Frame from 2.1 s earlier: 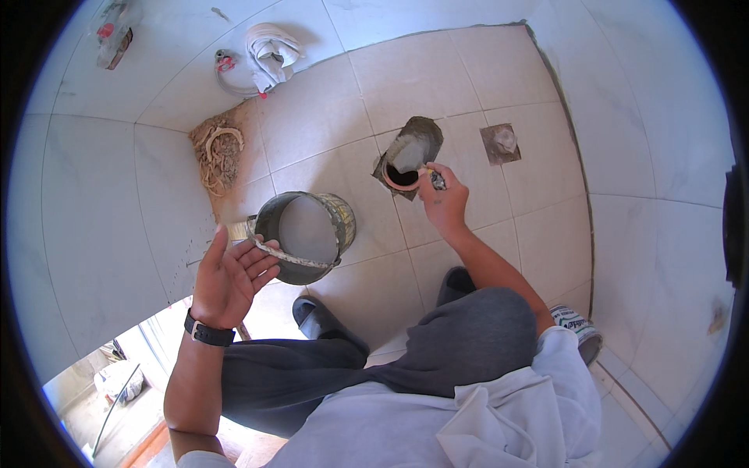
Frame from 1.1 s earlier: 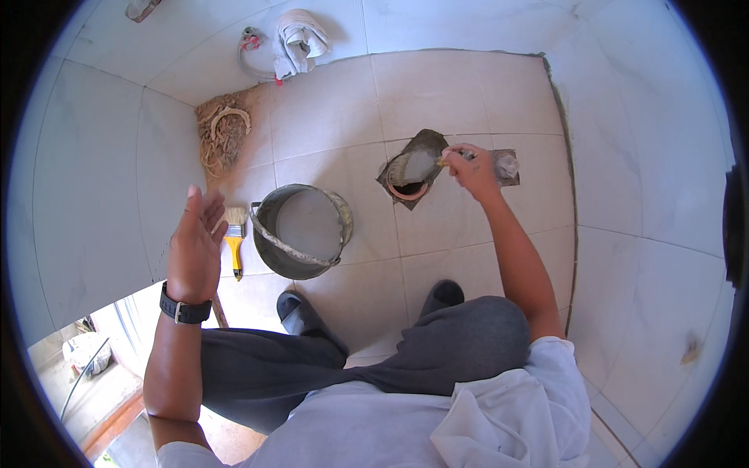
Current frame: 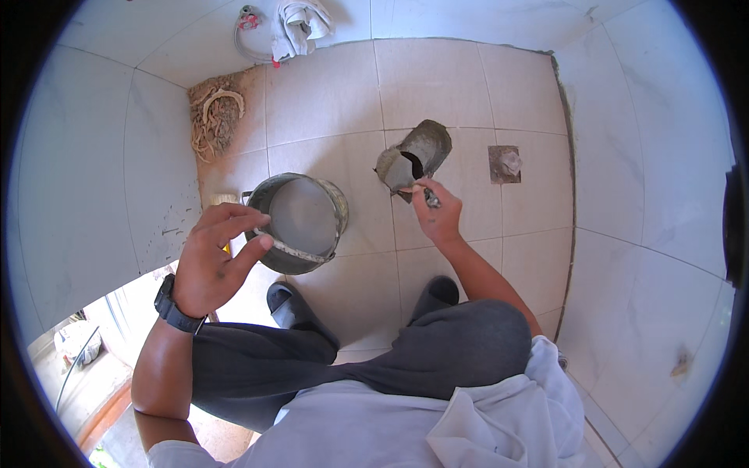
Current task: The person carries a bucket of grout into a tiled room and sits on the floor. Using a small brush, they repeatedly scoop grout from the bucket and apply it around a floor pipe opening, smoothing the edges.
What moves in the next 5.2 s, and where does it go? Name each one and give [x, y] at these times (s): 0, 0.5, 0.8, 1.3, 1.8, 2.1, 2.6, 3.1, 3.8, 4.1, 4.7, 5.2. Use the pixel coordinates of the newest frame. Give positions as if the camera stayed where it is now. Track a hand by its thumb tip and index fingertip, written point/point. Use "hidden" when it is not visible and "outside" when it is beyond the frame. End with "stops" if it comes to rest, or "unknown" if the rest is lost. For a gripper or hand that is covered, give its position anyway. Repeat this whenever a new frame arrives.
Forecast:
grout-covered brush with yellow handle: [408, 181] [414, 181] [404, 183] [400, 179] [416, 153] [308, 198] [286, 219] [293, 204] hidden hidden [281, 216] [308, 184]
left hand: [266, 241]/[262, 220] [261, 254]/[243, 235] [257, 255]/[239, 229] [254, 255]/[238, 229] [251, 238]/[244, 229] [250, 234]/[245, 229] [223, 202]/[227, 203] [233, 204]/[233, 203] [193, 177]/[197, 188] [187, 167]/[187, 168] [201, 167]/[197, 169] [215, 161]/[212, 162]
right hand: [419, 187]/[422, 181] [424, 186]/[422, 178] [413, 190]/[412, 183] [412, 184]/[409, 175] [432, 150]/[431, 143] [333, 197]/[322, 186] [293, 226]/[293, 213] [296, 206]/[301, 192] [265, 238]/[261, 234] [263, 253]/[261, 243] [272, 212]/[279, 192] [298, 162]/[314, 154]

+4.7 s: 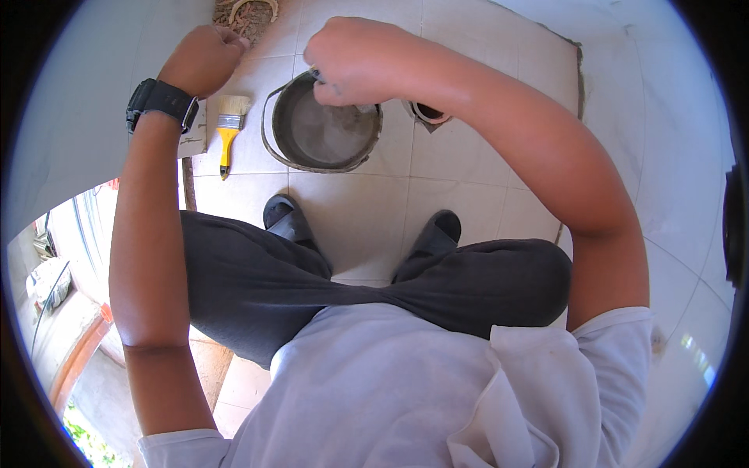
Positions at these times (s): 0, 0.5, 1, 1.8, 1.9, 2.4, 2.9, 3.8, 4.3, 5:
grout-covered brush with yellow handle: [334, 96] [367, 73] [384, 88] [334, 104] [331, 106] [373, 91] [415, 91] [478, 83] [458, 79] [449, 93]
left hand: [244, 40]/[232, 48] [266, 34]/[256, 39] [266, 38]/[254, 46] [273, 36]/[260, 48] [273, 36]/[261, 46] [278, 33]/[263, 47] [291, 29]/[275, 43] [295, 35]/[275, 41] [305, 32]/[282, 35] [307, 36]/[279, 39]
right hand: [327, 88]/[336, 73] [367, 48]/[378, 49] [418, 46]/[413, 61] [344, 154]/[337, 141] [342, 160]/[337, 147] [389, 62]/[392, 68] [455, 51]/[451, 64] [475, 80]/[482, 84] [450, 66]/[466, 73] [443, 66]/[465, 90]

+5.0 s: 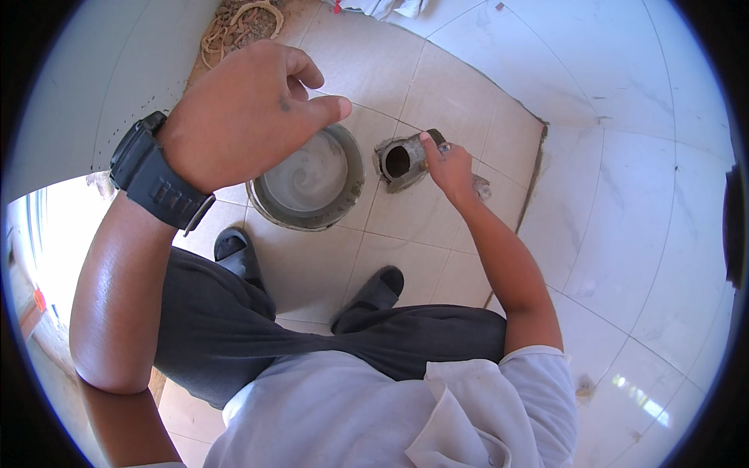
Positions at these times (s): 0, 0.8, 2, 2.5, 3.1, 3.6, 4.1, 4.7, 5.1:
grout-covered brush with yellow handle: [423, 160] [419, 163] [419, 171] [414, 164] [412, 175] [418, 165] [417, 174] stops
left hand: [339, 103]/[297, 84] [345, 110]/[305, 91] [341, 122]/[300, 98] [337, 122]/[298, 100] [338, 127]/[303, 101] [335, 127]/[301, 101] [329, 120]/[295, 99] stops
right hand: [424, 135]/[437, 159] [437, 126]/[442, 155] [434, 156]/[441, 173] [438, 148]/[435, 174] [420, 163]/[425, 185] [431, 148]/[432, 171] [419, 158]/[431, 177] [431, 164]/[433, 182] [431, 173]/[433, 184]

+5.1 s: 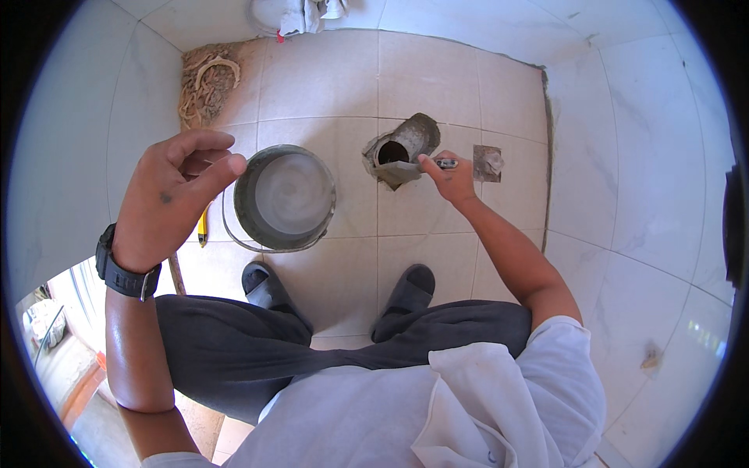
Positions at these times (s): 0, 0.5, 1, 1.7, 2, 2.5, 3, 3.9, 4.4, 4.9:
grout-covered brush with yellow handle: [413, 168] [420, 150] [392, 153] [413, 140] [423, 149] [421, 145] [439, 177] [438, 164] [429, 138] [432, 134]
left hand: [239, 162]/[224, 147] [245, 164]/[228, 148] [244, 168]/[227, 151] [245, 171]/[229, 150] [250, 168]/[234, 147] [262, 167]/[243, 144] [277, 171]/[259, 143] [277, 169]/[260, 143] [258, 185]/[244, 156] [251, 203]/[237, 167]
right hand: [422, 159]/[431, 169] [423, 141]/[434, 145] [382, 146]/[391, 137] [417, 132]/[426, 127] [422, 153]/[429, 146] [427, 141]/[437, 138] [448, 179]/[453, 177] [445, 167]/[453, 163] [436, 142]/[438, 134] [435, 139]/[441, 130]

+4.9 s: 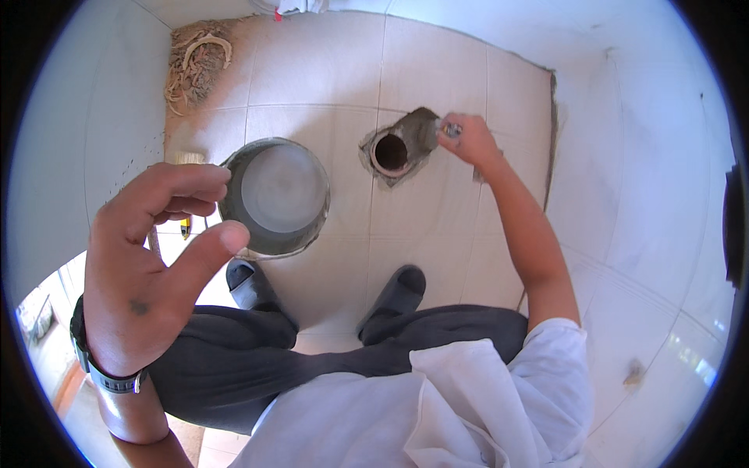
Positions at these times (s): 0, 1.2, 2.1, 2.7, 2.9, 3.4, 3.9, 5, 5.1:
grout-covered brush with yellow handle: [435, 131] [432, 133] [423, 122] [439, 128] [437, 136] [436, 132] [421, 134] [463, 128] [445, 130]
left hand: [235, 231]/[218, 179] [206, 251]/[185, 189] [195, 181]/[184, 148] [199, 170]/[185, 133] [201, 183]/[187, 140] [196, 192]/[186, 148] [197, 201]/[184, 159] [215, 234]/[195, 175] [222, 247]/[200, 185]
right hand: [438, 137]/[444, 128] [434, 125]/[445, 120] [418, 111]/[427, 104] [444, 130]/[446, 128] [442, 141]/[445, 137] [450, 133]/[446, 134] [433, 132]/[430, 135] [471, 132]/[473, 125] [455, 133]/[455, 123]

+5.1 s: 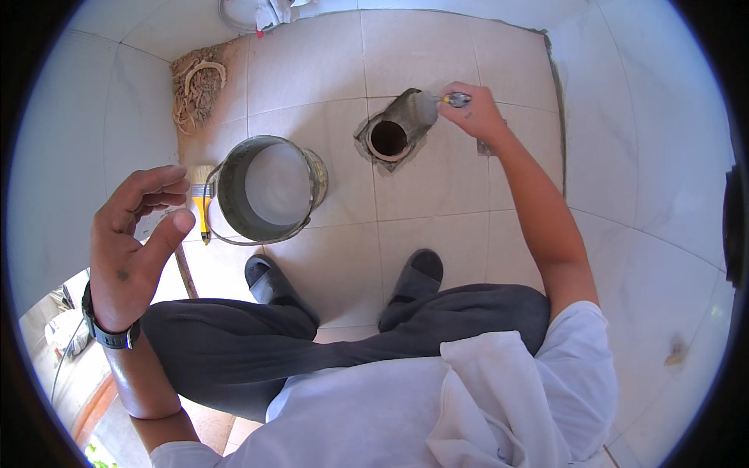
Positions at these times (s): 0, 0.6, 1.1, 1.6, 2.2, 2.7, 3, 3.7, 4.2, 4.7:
grout-covered brush with yellow handle: [433, 105] [435, 101] [419, 106] [442, 102] [432, 92] [411, 110] [421, 104] [417, 121] [408, 146] [416, 142]
left hand: [189, 216]/[178, 174] [188, 231]/[171, 180] [190, 245]/[172, 193] [194, 245]/[179, 195] [202, 245]/[183, 195] [196, 249]/[177, 198] [190, 241]/[177, 190] [189, 240]/[180, 194] [192, 233]/[184, 186] [203, 230]/[195, 184]
right hand: [442, 106]/[442, 97] [441, 105]/[443, 94] [424, 105]/[425, 96] [455, 110]/[458, 106] [442, 87]/[444, 89] [416, 106]/[421, 100] [421, 103]/[430, 94] [408, 115]/[426, 109] [404, 140]/[423, 138] [424, 130]/[441, 135]

